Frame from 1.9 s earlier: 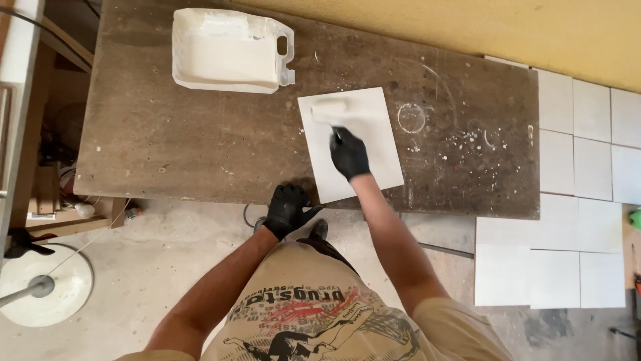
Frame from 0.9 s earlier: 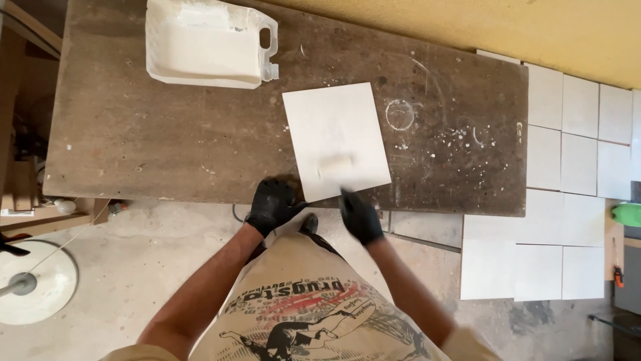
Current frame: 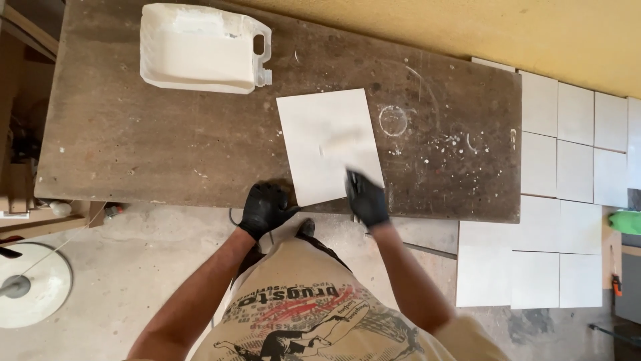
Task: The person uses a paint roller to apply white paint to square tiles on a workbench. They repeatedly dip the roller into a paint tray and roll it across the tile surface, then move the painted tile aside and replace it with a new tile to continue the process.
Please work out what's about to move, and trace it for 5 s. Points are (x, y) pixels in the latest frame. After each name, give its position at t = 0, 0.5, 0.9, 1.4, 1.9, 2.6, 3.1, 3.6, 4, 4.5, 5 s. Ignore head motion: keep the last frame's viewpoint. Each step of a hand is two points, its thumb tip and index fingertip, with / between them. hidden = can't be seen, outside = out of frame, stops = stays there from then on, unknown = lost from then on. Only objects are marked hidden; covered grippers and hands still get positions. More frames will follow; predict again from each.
small paint roller: (340, 142) (354, 193) (345, 119) (350, 94) (319, 90) (310, 172) (312, 98) (335, 130) (348, 181) (341, 115) (346, 86)
left hand: (302, 204)/(284, 207) (303, 206)/(284, 207) (305, 205)/(285, 205) (303, 204)/(284, 206) (301, 205)/(283, 207) (302, 203)/(281, 206) (301, 204)/(282, 205) (301, 203)/(282, 206) (305, 202)/(285, 206) (300, 204)/(287, 199) (310, 202)/(291, 187)
right hand: (347, 179)/(346, 173) (359, 220)/(358, 211) (349, 146)/(352, 142) (352, 132)/(355, 130) (324, 119)/(326, 114) (315, 205)/(314, 190) (322, 127)/(321, 115) (344, 162)/(348, 154) (353, 208)/(351, 194) (347, 145)/(346, 132) (355, 121)/(356, 108)

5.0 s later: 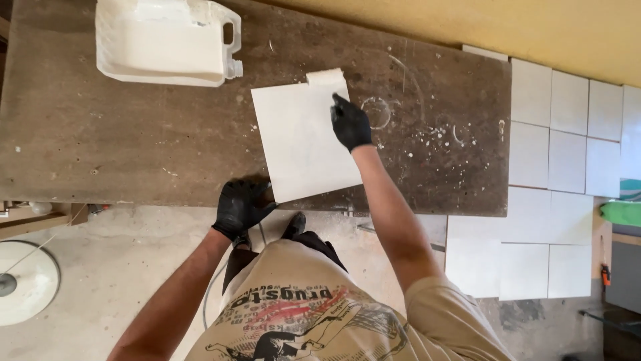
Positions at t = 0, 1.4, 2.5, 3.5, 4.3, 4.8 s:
small paint roller: (324, 78) (341, 80) (363, 190) (348, 88) (360, 90) (355, 146)
right hand: (335, 115)/(335, 101) (350, 108)/(349, 101) (382, 215)/(380, 202) (376, 89)/(373, 81) (385, 113)/(382, 105) (363, 175)/(360, 163)

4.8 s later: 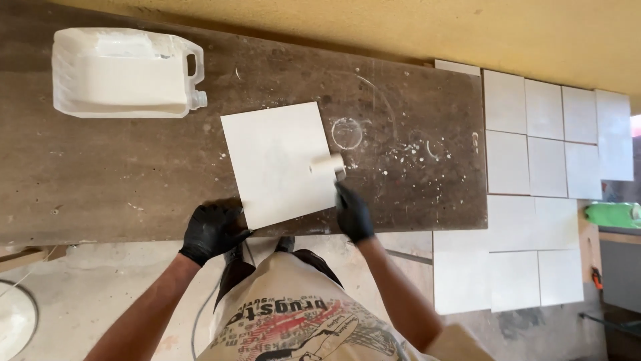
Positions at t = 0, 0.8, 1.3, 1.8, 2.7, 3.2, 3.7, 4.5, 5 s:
small paint roller: (327, 164) (344, 110) (419, 148) (522, 117) (517, 97) (516, 98) (529, 119) (533, 122) (539, 125)
white square tile: (280, 163) (279, 163) (330, 179) (446, 139) (459, 117) (456, 111) (447, 121) (455, 105) (458, 104)
left hand: (253, 226)/(243, 205) (208, 161)/(220, 163) (265, 168)/(278, 168) (403, 114)/(398, 120) (411, 104)/(406, 110) (418, 111)/(413, 122) (397, 87)/(381, 94) (424, 61)/(405, 73) (431, 62)/(413, 69)
right hand: (336, 194)/(333, 181) (339, 143)/(336, 139) (395, 179)/(394, 173) (495, 142)/(491, 138) (493, 119)/(491, 115) (495, 123)/(492, 119) (498, 138)/(498, 135) (506, 136)/(500, 133) (512, 135)/(506, 131)

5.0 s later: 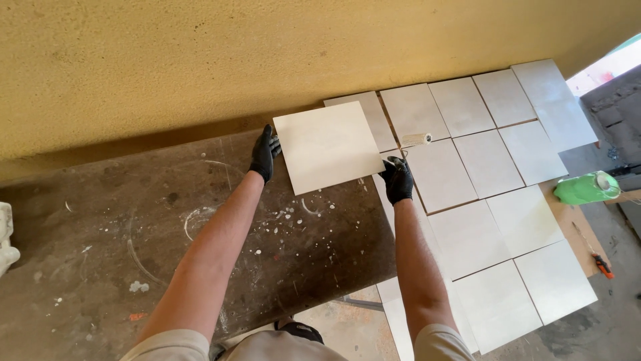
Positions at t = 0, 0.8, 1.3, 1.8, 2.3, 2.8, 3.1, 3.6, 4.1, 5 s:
small paint roller: (416, 140) (216, 232) outside outside outside outside (16, 313) (228, 247) (222, 243) (222, 250)
white square tile: hidden outside outside outside outside outside outside (136, 277) (152, 270) (152, 270)
left hand: (269, 123)/(271, 130) outside outside outside outside outside outside (91, 338)/(100, 325) (134, 255)/(106, 230) (189, 249)/(175, 222)
right hand: (395, 159)/(390, 156) (212, 274)/(208, 268) outside outside outside outside outside (197, 288)/(211, 288) (207, 285)/(216, 275) (212, 284)/(218, 273)

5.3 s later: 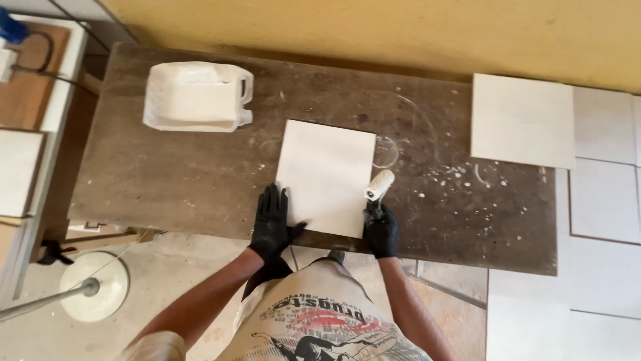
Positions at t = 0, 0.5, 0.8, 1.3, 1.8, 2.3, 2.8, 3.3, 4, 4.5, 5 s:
small paint roller: (380, 186) (318, 157) (187, 78) (196, 76) (184, 80) (176, 72) (179, 82) (172, 70) (172, 73) (181, 82) (182, 75)
left hand: (311, 230)/(294, 193) (187, 159)/(149, 133) (171, 130)/(134, 99) (169, 125)/(145, 100) (166, 122)/(146, 100) stops
right hand: (364, 211)/(374, 203) (317, 178)/(325, 177) (207, 119)/(204, 103) (198, 101)/(206, 91) (186, 98)/(196, 90) (179, 98)/(190, 87) (180, 101)/(191, 91) (176, 97)/(186, 84) (176, 97)/(185, 86) (183, 99)/(192, 89) (186, 98)/(194, 87)

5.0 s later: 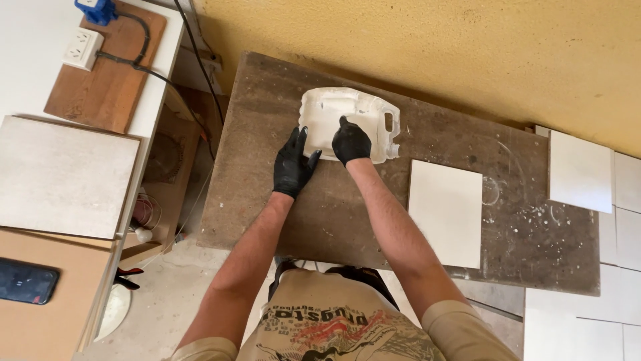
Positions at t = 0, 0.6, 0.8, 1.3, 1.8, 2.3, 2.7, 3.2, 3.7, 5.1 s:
small paint roller: (339, 104) (338, 103) (344, 107) (418, 171) (462, 223) (447, 199) (438, 193) (431, 196) (456, 204) (432, 168)
left hand: (320, 151)/(306, 127) (320, 149)/(306, 126) (319, 148)/(306, 126) (313, 154)/(295, 131) (402, 256)/(390, 247) (428, 258)/(418, 247) (409, 260)/(399, 252) stops
right hand: (342, 129)/(342, 117) (343, 128)/(343, 116) (350, 132)/(350, 119) (429, 210)/(432, 193) (469, 256)/(469, 241) (443, 233)/(445, 215) (435, 225)/(436, 209) (428, 226)/(430, 211) (467, 235)/(466, 228) (456, 175)/(451, 167)

